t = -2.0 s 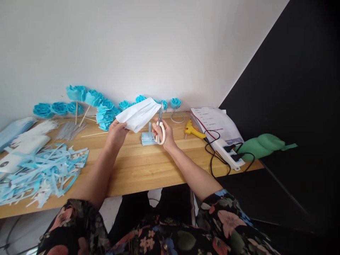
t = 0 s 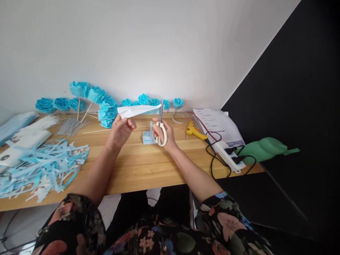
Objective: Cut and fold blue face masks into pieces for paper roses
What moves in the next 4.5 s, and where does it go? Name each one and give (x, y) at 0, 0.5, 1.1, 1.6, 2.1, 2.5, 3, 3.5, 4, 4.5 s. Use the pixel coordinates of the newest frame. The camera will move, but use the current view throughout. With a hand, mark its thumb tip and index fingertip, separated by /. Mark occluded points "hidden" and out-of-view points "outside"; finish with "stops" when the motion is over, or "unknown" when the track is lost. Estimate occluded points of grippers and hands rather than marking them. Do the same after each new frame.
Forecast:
white-handled scissors: (160, 125) (150, 131) (150, 133) (154, 129) (159, 125) (159, 126) (162, 126) (155, 129) (154, 129) (152, 130)
pale blue face mask: (137, 110) (132, 112) (121, 111) (123, 113) (138, 117) (144, 121) (145, 120) (140, 127) (139, 129) (136, 125)
left hand: (130, 119)/(129, 118) (127, 119)/(132, 111) (120, 114)/(119, 106) (102, 109)/(114, 106) (132, 119)/(128, 108) (140, 123)/(136, 110) (129, 116)/(137, 113) (142, 127)/(144, 126) (143, 127)/(142, 127) (138, 123)/(137, 122)
right hand: (152, 125)/(152, 120) (142, 138)/(140, 130) (141, 138)/(141, 131) (145, 132)/(146, 126) (151, 125)/(152, 121) (149, 128)/(153, 123) (152, 127)/(156, 126) (145, 134)/(150, 130) (144, 135)/(147, 129) (145, 131)/(144, 127)

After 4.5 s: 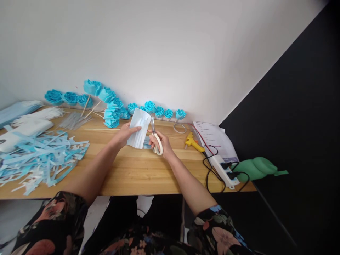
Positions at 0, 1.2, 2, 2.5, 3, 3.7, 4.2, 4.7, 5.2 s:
white-handled scissors: (155, 135) (153, 135) (149, 140) (151, 136) (154, 136) stops
pale blue face mask: (139, 128) (129, 121) (126, 119) (126, 119) (129, 121) (133, 122) stops
left hand: (143, 127)/(140, 125) (133, 116)/(140, 116) (129, 115)/(136, 114) (128, 114)/(137, 114) (134, 118)/(141, 117) (138, 120)/(145, 120) stops
right hand: (149, 135)/(147, 131) (150, 134)/(145, 133) (144, 142)/(139, 138) (145, 137)/(143, 136) (147, 135)/(145, 133) (149, 134)/(147, 131) stops

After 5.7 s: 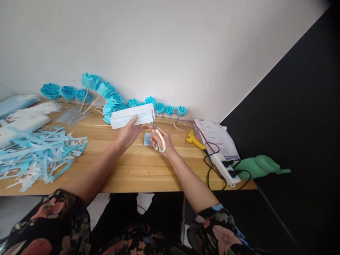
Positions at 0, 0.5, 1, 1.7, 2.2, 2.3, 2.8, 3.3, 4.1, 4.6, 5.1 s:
pale blue face mask: (132, 116) (136, 118) (136, 117) (137, 117) (133, 116) (134, 116) (134, 117) (137, 120) (138, 120) stops
left hand: (137, 115)/(145, 113) (141, 117)/(149, 117) (141, 117)/(148, 117) (142, 118)/(150, 118) (137, 115)/(140, 112) (138, 115)/(141, 113) (138, 116)/(141, 114) (142, 119)/(143, 118) (143, 119)/(144, 118) (145, 121)/(146, 120) (145, 121)/(146, 121)
right hand: (151, 131)/(148, 127) (153, 129)/(149, 128) (153, 130)/(150, 128) (153, 130)/(150, 128) (150, 131)/(148, 127) (151, 131)/(149, 127) (151, 130)/(150, 130) (154, 129)/(152, 131) stops

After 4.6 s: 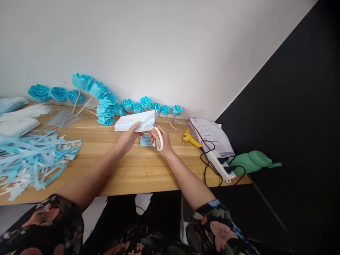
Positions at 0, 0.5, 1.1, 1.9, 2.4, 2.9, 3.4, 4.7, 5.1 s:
white-handled scissors: (157, 130) (156, 130) (156, 130) (178, 121) (175, 123) (173, 124) hidden (147, 133) (147, 133)
pale blue face mask: (136, 121) (135, 121) (135, 121) (172, 110) (171, 114) (165, 115) hidden (113, 110) (114, 117)
thin mask edge strips: hidden hidden hidden (152, 129) (154, 130) (83, 103) hidden hidden hidden
left hand: (140, 121)/(142, 120) (140, 121)/(142, 121) (140, 121)/(142, 121) (150, 128)/(153, 125) (151, 124)/(148, 124) (65, 98)/(61, 102) (59, 129)/(63, 119) (122, 113)/(119, 105) (128, 124)/(128, 120)
right hand: (151, 128)/(149, 131) (151, 128)/(150, 133) (150, 128)/(150, 133) (178, 114)/(173, 123) (176, 115)/(172, 125) (174, 114)/(170, 125) unknown

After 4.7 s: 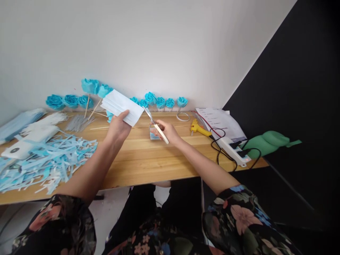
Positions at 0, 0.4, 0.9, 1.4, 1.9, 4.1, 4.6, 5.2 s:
white-handled scissors: (156, 126) (156, 126) (160, 124) (161, 124) (165, 121) (158, 134) (157, 136) (159, 131)
pale blue face mask: (122, 108) (124, 115) (126, 119) (137, 123) (143, 117) (138, 132) (139, 137) (147, 134)
left hand: (131, 110)/(127, 102) (138, 119)/(137, 116) (140, 130)/(137, 131) (144, 139)/(142, 140) (140, 135)/(138, 135) (151, 133)/(149, 121) (137, 124)/(137, 122) (87, 139)/(86, 121)
right hand: (150, 130)/(150, 125) (150, 130)/(150, 126) (156, 126)/(154, 124) (158, 123)/(155, 124) (156, 127)/(158, 121) (155, 144)/(149, 137) (156, 146)/(150, 139) (156, 139)/(151, 132)

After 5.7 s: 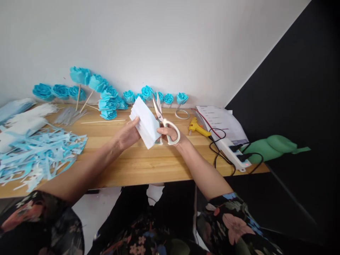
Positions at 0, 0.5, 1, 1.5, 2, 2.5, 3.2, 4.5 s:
white-handled scissors: (164, 123) (161, 119) (166, 116) (160, 121) (160, 120) (159, 121) (166, 117) (159, 122)
pale blue face mask: (145, 123) (147, 134) (147, 131) (143, 128) (145, 130) (146, 132) (147, 124) (146, 130)
left hand: (142, 116)/(152, 117) (150, 127)/(150, 126) (138, 116)/(144, 122) (136, 114)/(143, 116) (140, 117)/(147, 118) (150, 129)/(149, 125) (136, 115)/(141, 117) (141, 118)/(148, 121)
right hand: (156, 130)/(151, 121) (153, 122)/(154, 116) (157, 120)/(158, 116) (152, 124)/(153, 120) (152, 125)/(153, 120) (150, 126)/(151, 119) (157, 120)/(159, 114) (149, 125)/(152, 119)

